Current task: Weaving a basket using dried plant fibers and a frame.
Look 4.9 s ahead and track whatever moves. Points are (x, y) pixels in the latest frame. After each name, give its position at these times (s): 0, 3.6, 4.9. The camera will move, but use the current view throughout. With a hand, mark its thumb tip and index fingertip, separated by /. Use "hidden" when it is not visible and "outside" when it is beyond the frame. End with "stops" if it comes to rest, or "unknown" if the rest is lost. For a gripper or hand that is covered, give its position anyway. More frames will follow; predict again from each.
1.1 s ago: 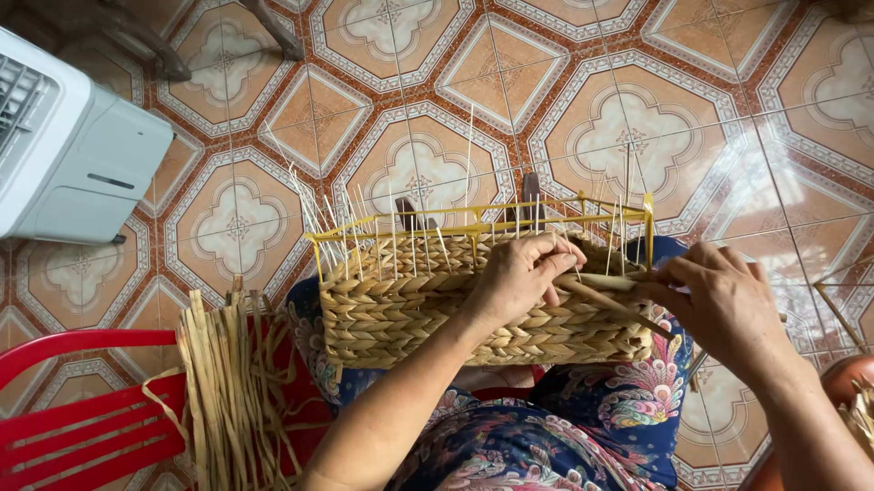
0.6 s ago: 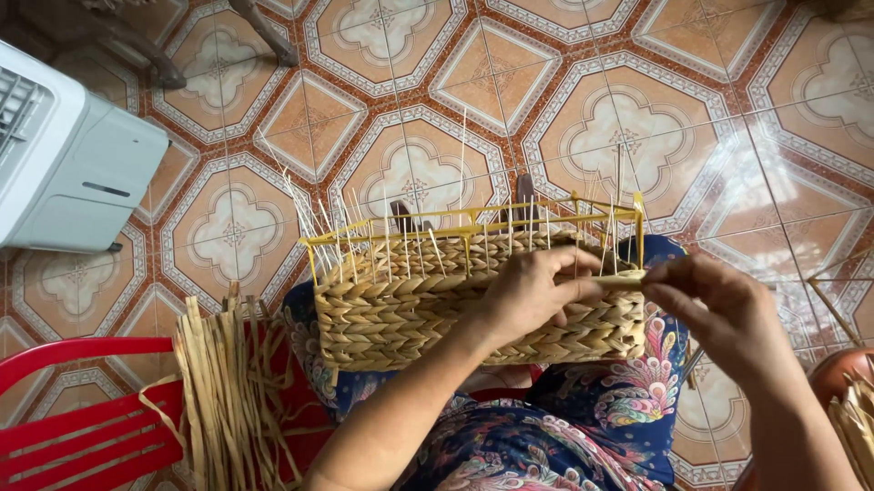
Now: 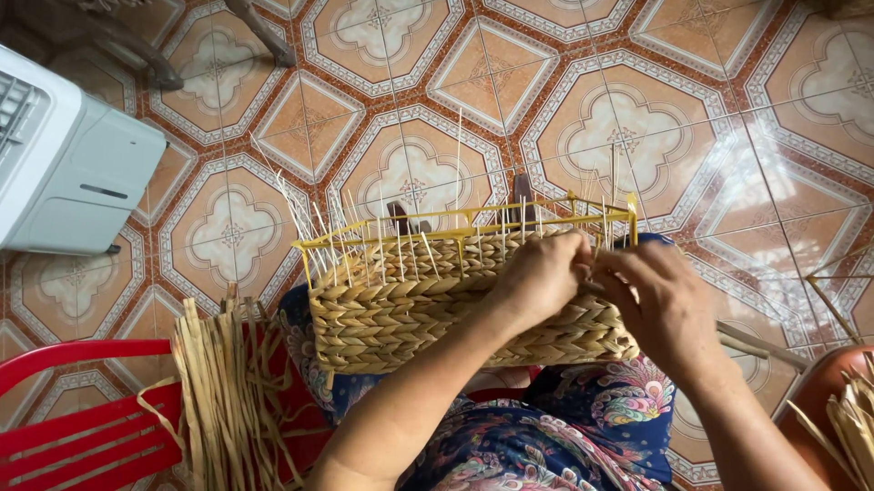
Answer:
left hand: (574, 264)/(578, 267) (217, 348)/(205, 341) (578, 279)/(580, 257)

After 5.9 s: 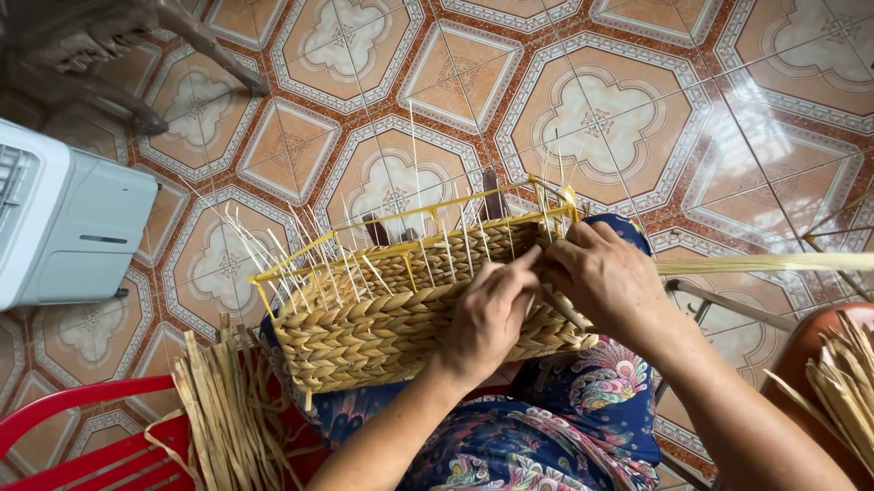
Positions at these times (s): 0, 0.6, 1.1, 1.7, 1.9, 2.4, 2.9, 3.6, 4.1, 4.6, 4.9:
long wide dried fiber strand: (724, 265) (736, 261) (727, 284) (669, 322) (650, 304) (771, 189) (501, 183) (428, 136) (480, 146) (577, 218) (639, 260)
left hand: (533, 287)/(531, 284) (546, 273)/(547, 262) (540, 265)/(536, 259) (546, 255)/(552, 250) (528, 261)/(526, 240) (576, 282)/(568, 258) (562, 281)/(551, 271) (551, 256)/(551, 252) (549, 255)/(556, 255) (541, 251)/(543, 231) (548, 266)/(558, 243)
right hand: (547, 280)/(551, 259) (590, 282)/(585, 265) (566, 258)/(555, 246) (602, 263)/(608, 251) (613, 265)/(620, 246) (600, 266)/(586, 246) (562, 270)/(553, 247) (577, 218)/(568, 211) (594, 239)/(587, 236) (630, 242)/(615, 245) (723, 250)/(715, 253)

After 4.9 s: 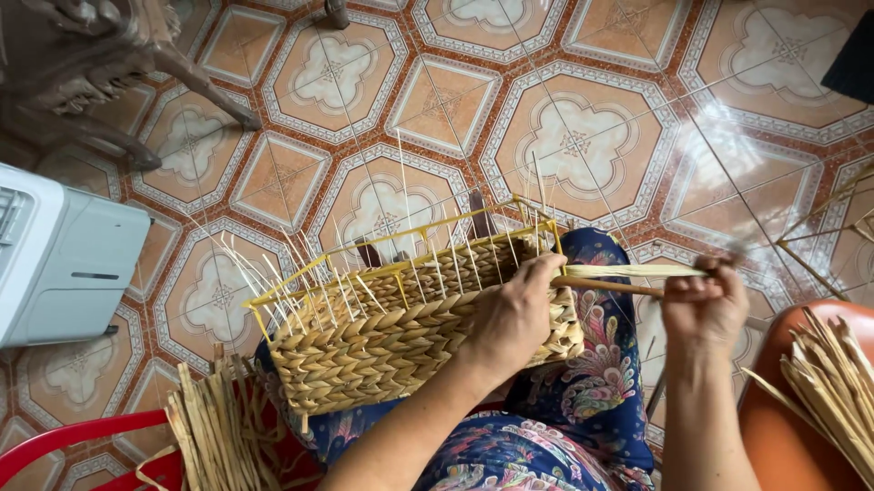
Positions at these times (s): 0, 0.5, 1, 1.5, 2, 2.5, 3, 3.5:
woven basket with yellow wire frame: (421, 319) (427, 323) (414, 316) (503, 295) (468, 339) (419, 358) (383, 381) (402, 367)
long wide dried fiber strand: (635, 270) (709, 263) (594, 252) (544, 306) (391, 470) (406, 461) outside (385, 472)
left hand: (544, 279)/(553, 256) (552, 275)/(561, 266) (558, 233)/(551, 237) (318, 308)/(306, 307) (310, 412)/(296, 385) (335, 407)/(326, 407) (328, 406)/(332, 404) (289, 401)/(298, 390)
right hand: (718, 258)/(710, 261) (616, 260)/(614, 249) (623, 255)/(618, 241) (655, 253)/(611, 229) (615, 333)/(598, 303) (448, 420)/(429, 401) (309, 480)/(280, 469) (378, 409)/(366, 400)

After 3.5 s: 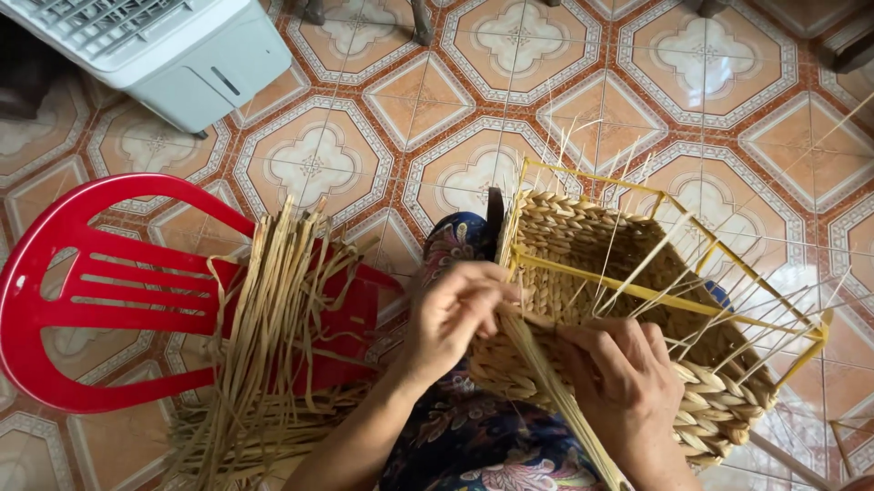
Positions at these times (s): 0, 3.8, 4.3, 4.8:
woven basket with yellow wire frame: (635, 321) (668, 328) stops
long wide dried fiber strand: (560, 396) (602, 427) (577, 439) (585, 460)
thin dried fiber strand: hidden (833, 477) (778, 440) (736, 417)
left hand: (490, 290)/(502, 286) (544, 313)/(536, 304) (522, 337)/(522, 335) (538, 307)/(529, 299)
right hand: (564, 343)/(569, 329) (739, 479)/(750, 447) (567, 340)/(581, 304) (565, 404)/(561, 362)

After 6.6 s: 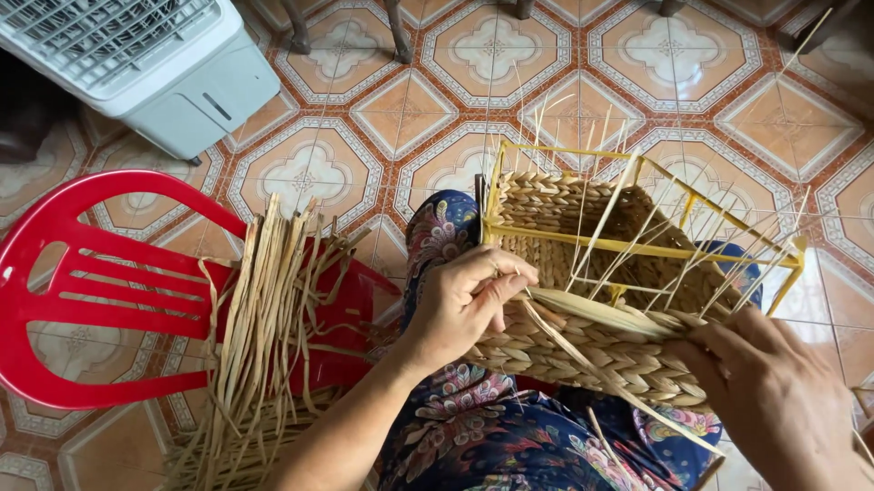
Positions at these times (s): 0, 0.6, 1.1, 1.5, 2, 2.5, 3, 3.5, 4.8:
long wide dried fiber strand: (642, 325) (711, 331) (765, 394) (756, 453) (564, 334) (615, 403) (622, 356) (698, 337) (776, 354)
thin dried fiber strand: (615, 386) (553, 319) (704, 237) (715, 377) (713, 339) (631, 325) (741, 370) (741, 364) (625, 367)
left hand: (520, 280)/(529, 281) (538, 293)/(537, 286) (539, 290)/(535, 285) (527, 304)/(539, 295) (557, 289)/(551, 293) (560, 288)/(554, 282) (556, 328)/(559, 279) (555, 302)/(562, 314) (580, 298)/(575, 298)
right hand: (668, 357)/(691, 345) (571, 349)/(584, 328) (601, 323)/(600, 290) (563, 299)/(588, 273) (578, 357)/(585, 336) (640, 338)/(659, 331) (640, 385)/(642, 353) (599, 324)/(598, 313) (626, 349)/(635, 320)

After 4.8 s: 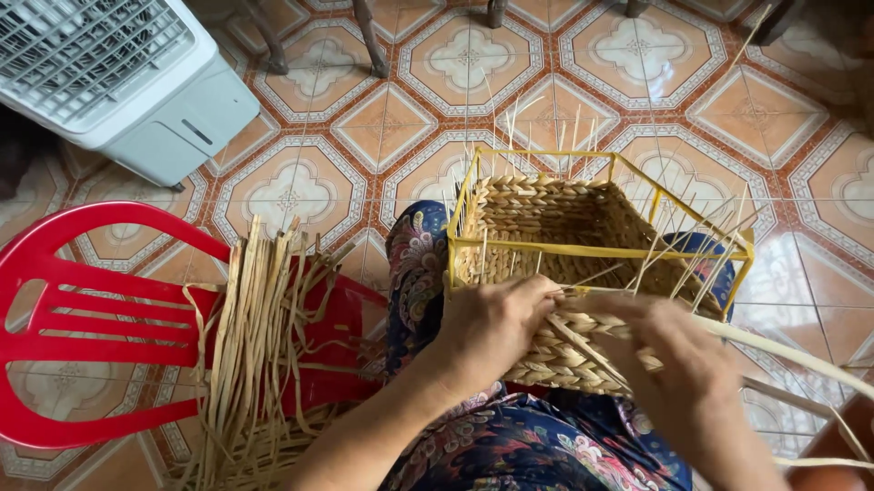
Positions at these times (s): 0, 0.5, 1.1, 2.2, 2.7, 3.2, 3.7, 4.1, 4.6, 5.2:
woven basket with yellow wire frame: (584, 280) (585, 285) (579, 288) (569, 274) (558, 275) (568, 250) (575, 262) (580, 275) (597, 274) (597, 276)
long wide dried fiber strand: (737, 337) (645, 322) (683, 329) (658, 374) (640, 365) (622, 357) (648, 351) (685, 384) (725, 407) (670, 405)
thin dried fiber strand: (601, 361) (632, 390) (738, 362) (588, 325) (568, 338) (579, 260) (594, 242) (609, 225) (634, 196) (645, 267)
left hand: (553, 297)/(550, 297) (524, 293)/(525, 278) (572, 329)/(565, 298) (544, 338)/(538, 326) (528, 356)/(527, 344) (535, 346)/(533, 322) (550, 309)/(545, 282) (588, 326)/(586, 300) (624, 332)/(638, 305) (588, 331)/(569, 307)
right hand: (598, 343)/(604, 314) (646, 342)/(670, 329) (699, 406)/(690, 370) unknown

